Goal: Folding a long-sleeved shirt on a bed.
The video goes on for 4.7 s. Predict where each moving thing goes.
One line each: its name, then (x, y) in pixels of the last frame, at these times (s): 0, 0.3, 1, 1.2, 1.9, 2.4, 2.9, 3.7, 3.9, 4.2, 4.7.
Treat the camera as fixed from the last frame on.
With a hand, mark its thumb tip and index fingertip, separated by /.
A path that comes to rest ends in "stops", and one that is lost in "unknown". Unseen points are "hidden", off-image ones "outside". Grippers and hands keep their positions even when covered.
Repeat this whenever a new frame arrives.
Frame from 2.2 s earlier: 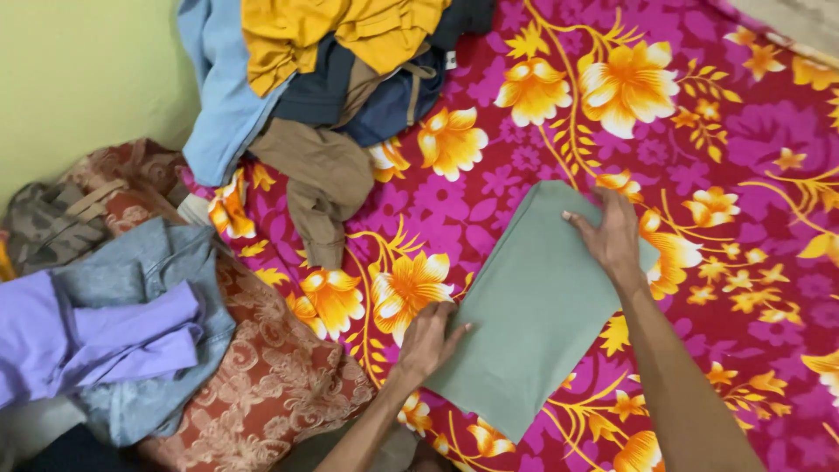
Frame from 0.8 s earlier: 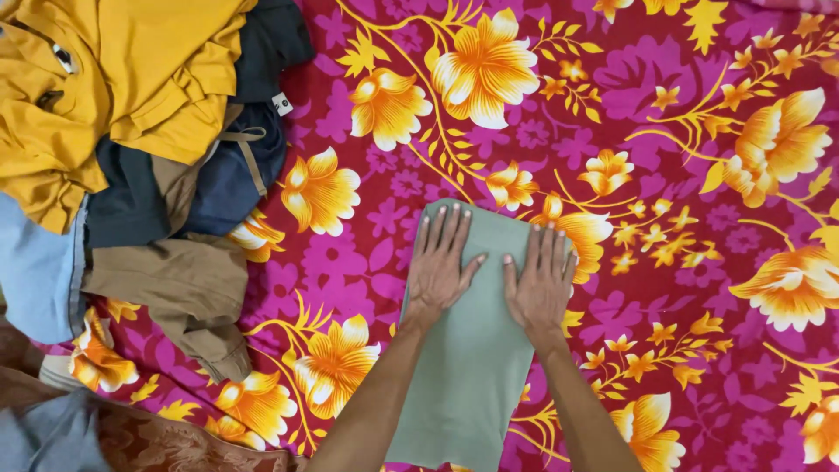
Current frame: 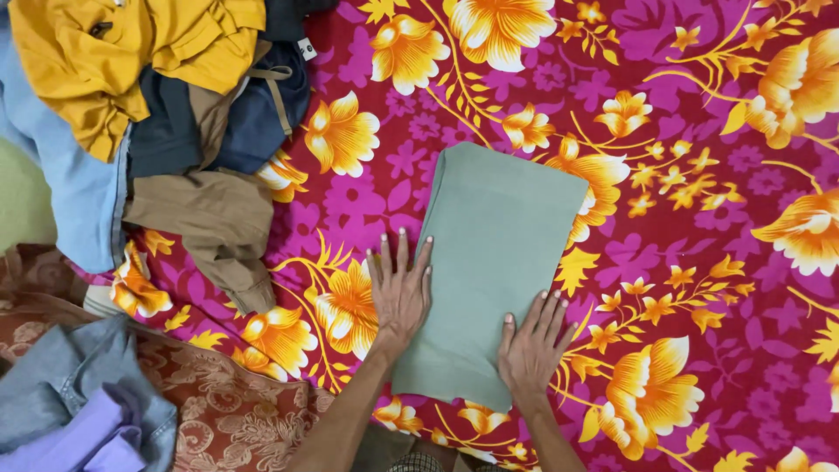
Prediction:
sage green garment: (488, 275) (488, 275) (488, 275) (482, 301) (491, 338) (500, 340) (574, 457) (539, 310) (537, 307) (539, 301) (538, 299)
left hand: (428, 270)/(425, 238) (464, 291)/(465, 258) (414, 364)/(406, 337) (416, 386)/(419, 362) (412, 454)/(423, 391) (422, 452)/(435, 410) outside/(603, 353) (547, 197)/(523, 168) (547, 183)/(523, 154) (543, 190)/(522, 172) (508, 265)/(490, 251)
right hand: (510, 316)/(548, 294) (486, 298)/(506, 266) (495, 406)/(513, 379) (497, 416)/(503, 384) outside/(552, 421) (611, 444)/(616, 415) outside/(778, 400) (656, 223)/(646, 231) (657, 213)/(657, 209) (592, 175)/(598, 158) (539, 181)/(543, 156)

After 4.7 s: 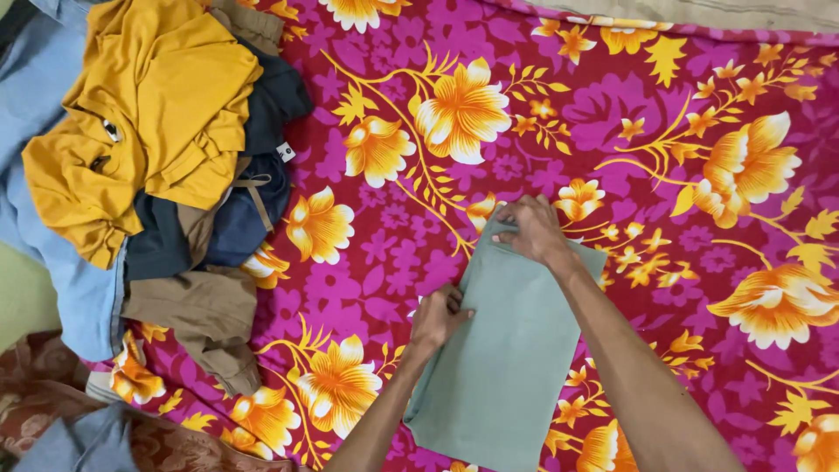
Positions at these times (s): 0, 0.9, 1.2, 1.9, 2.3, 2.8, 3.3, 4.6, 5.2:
sage green garment: (503, 346) (507, 352) (506, 350) (507, 334) (507, 333) (501, 336) (501, 336) (498, 345) (519, 357)
left hand: (473, 315)/(458, 300) (466, 329)/(449, 322) (436, 396)/(424, 380) (413, 402)/(406, 403) (410, 399)/(406, 401) (444, 361)/(429, 338) (502, 302)/(490, 259) (495, 258)/(480, 252) (487, 263)/(493, 260)
right hand: (497, 239)/(500, 216) (502, 228)/(507, 211) (503, 238)/(507, 217) (510, 207)/(514, 200) (506, 201)/(510, 191) (524, 319)/(531, 297) (553, 309)/(581, 281) (573, 296)/(573, 303) (637, 299)/(622, 298)

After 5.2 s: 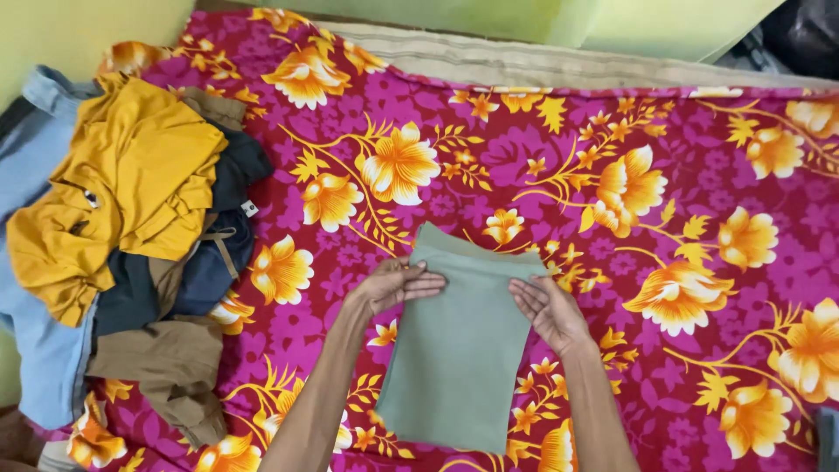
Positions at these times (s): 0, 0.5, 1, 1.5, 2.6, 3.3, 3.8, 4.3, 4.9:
sage green garment: (461, 341) (509, 251) (471, 362) (463, 363) (474, 378) (473, 368) (471, 387) (473, 385) (460, 375)
left hand: (424, 264)/(432, 266) (430, 264)/(419, 283) (417, 420)/(402, 402) (407, 439)/(383, 412) (440, 375)/(433, 389) (422, 413)/(418, 417) (437, 408)/(422, 376) (428, 390)/(413, 387) (392, 413)/(390, 414)
right hand: (539, 277)/(530, 279) (663, 320)/(595, 318) (503, 465)/(503, 450) (497, 471)/(500, 457) (516, 393)/(512, 408) (514, 436)/(511, 437) (524, 398)/(530, 390) (432, 339)/(426, 318) (407, 322)/(416, 309)

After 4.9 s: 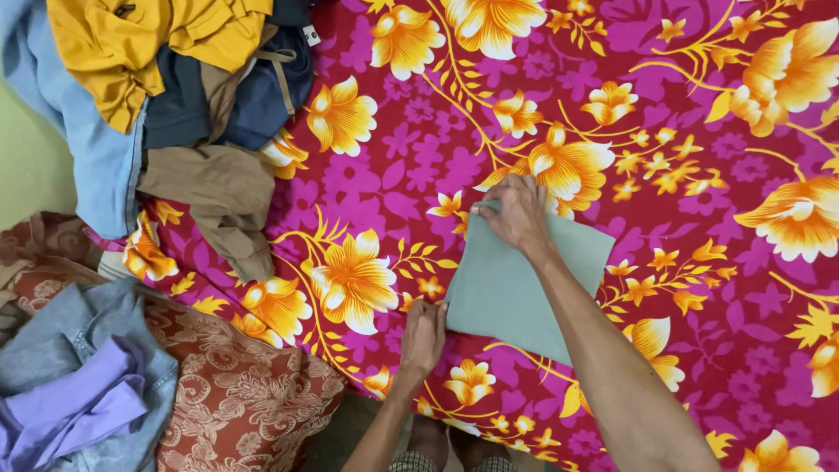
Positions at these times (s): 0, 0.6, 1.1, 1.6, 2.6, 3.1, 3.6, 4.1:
sage green garment: (524, 282) (525, 266) (525, 266) (533, 291) (672, 388) outside outside outside
left hand: (444, 306)/(440, 307) (528, 258)/(520, 218) (506, 278)/(489, 240) (500, 269)/(467, 246) (644, 362)/(614, 355) outside/(830, 435) outside/(834, 416) outside
right hand: (476, 213)/(488, 200) (528, 243)/(536, 211) (527, 295)/(563, 270) (582, 317)/(608, 315) (765, 426)/(738, 401) outside outside outside

